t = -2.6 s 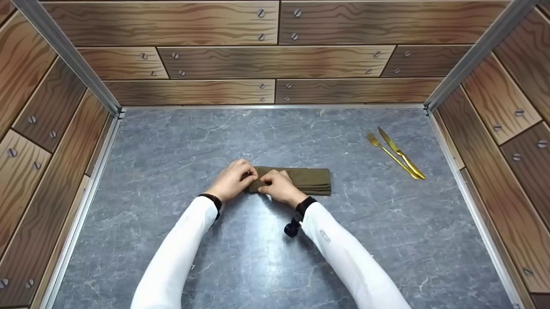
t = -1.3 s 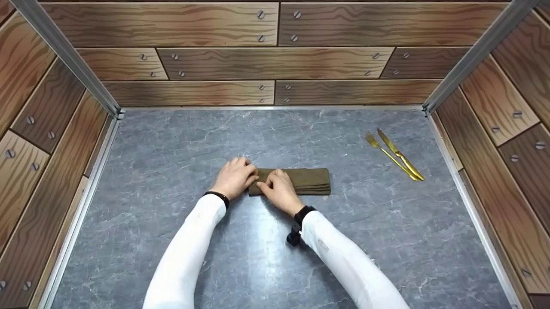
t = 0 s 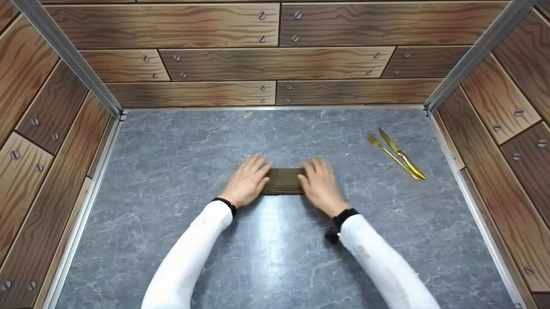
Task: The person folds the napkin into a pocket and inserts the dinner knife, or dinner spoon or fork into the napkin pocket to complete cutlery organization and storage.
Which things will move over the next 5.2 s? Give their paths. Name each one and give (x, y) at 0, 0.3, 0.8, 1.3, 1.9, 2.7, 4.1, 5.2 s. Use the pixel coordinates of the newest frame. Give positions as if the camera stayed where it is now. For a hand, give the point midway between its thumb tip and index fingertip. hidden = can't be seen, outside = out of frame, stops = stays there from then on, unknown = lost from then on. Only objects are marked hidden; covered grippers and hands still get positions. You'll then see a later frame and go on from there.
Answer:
olive green cloth napkin: (289, 181) (293, 181) (293, 181) (291, 182) (289, 184) (287, 168) (287, 177) (287, 186)
left hand: (278, 175) (288, 173) (287, 174) (279, 171) (270, 179) (265, 174) (273, 183) (292, 225)
right hand: (308, 173) (321, 174) (320, 178) (322, 176) (325, 179) (326, 170) (320, 190) (305, 169)

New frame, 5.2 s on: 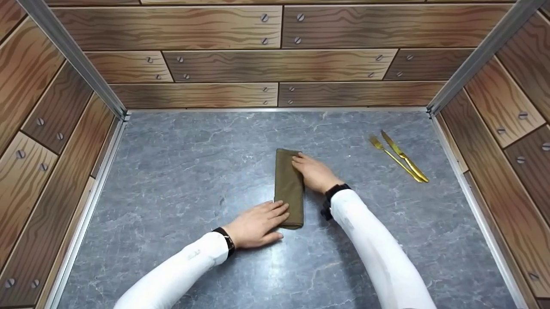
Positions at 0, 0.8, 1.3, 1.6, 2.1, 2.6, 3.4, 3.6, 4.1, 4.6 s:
gold fork: (394, 159) (394, 159) (394, 159) (395, 160) (384, 160) (349, 171) (343, 170) (343, 171) (325, 161) (304, 163)
left hand: (293, 226) (295, 224) (306, 219) (332, 217) (334, 223) (328, 222) (329, 219) (329, 214) (320, 194) (316, 202)
right hand: (306, 170) (312, 163) (383, 165) (392, 167) (382, 169) (350, 181) (345, 173) (345, 174) (328, 158) (311, 162)

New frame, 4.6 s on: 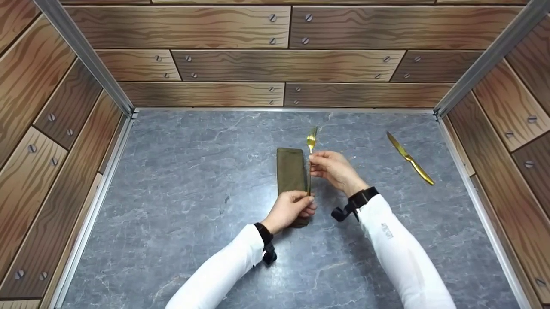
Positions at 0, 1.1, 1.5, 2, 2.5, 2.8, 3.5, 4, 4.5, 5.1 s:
gold fork: (310, 163) (296, 149) (287, 155) (285, 171) (286, 183) (287, 184) (286, 184) (284, 177) stops
gold dinner knife: (409, 159) (409, 159) (409, 159) (409, 159) (409, 159) (409, 159) (409, 159) (409, 159) (409, 159) (397, 166)
right hand: (316, 162) (304, 145) (296, 153) (293, 173) (295, 183) (296, 185) (297, 186) (329, 167) (410, 163) (400, 173)

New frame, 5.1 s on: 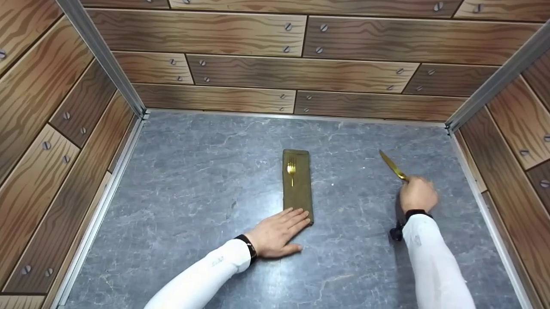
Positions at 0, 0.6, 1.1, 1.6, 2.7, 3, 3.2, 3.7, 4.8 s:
gold dinner knife: (407, 179) (406, 180) (403, 182) (397, 183) (324, 172) (319, 175) (319, 175) (315, 176) (318, 144)
right hand: (410, 186) (407, 185) (406, 185) (399, 184) (330, 179) (325, 182) (326, 180) (323, 180) (325, 149)

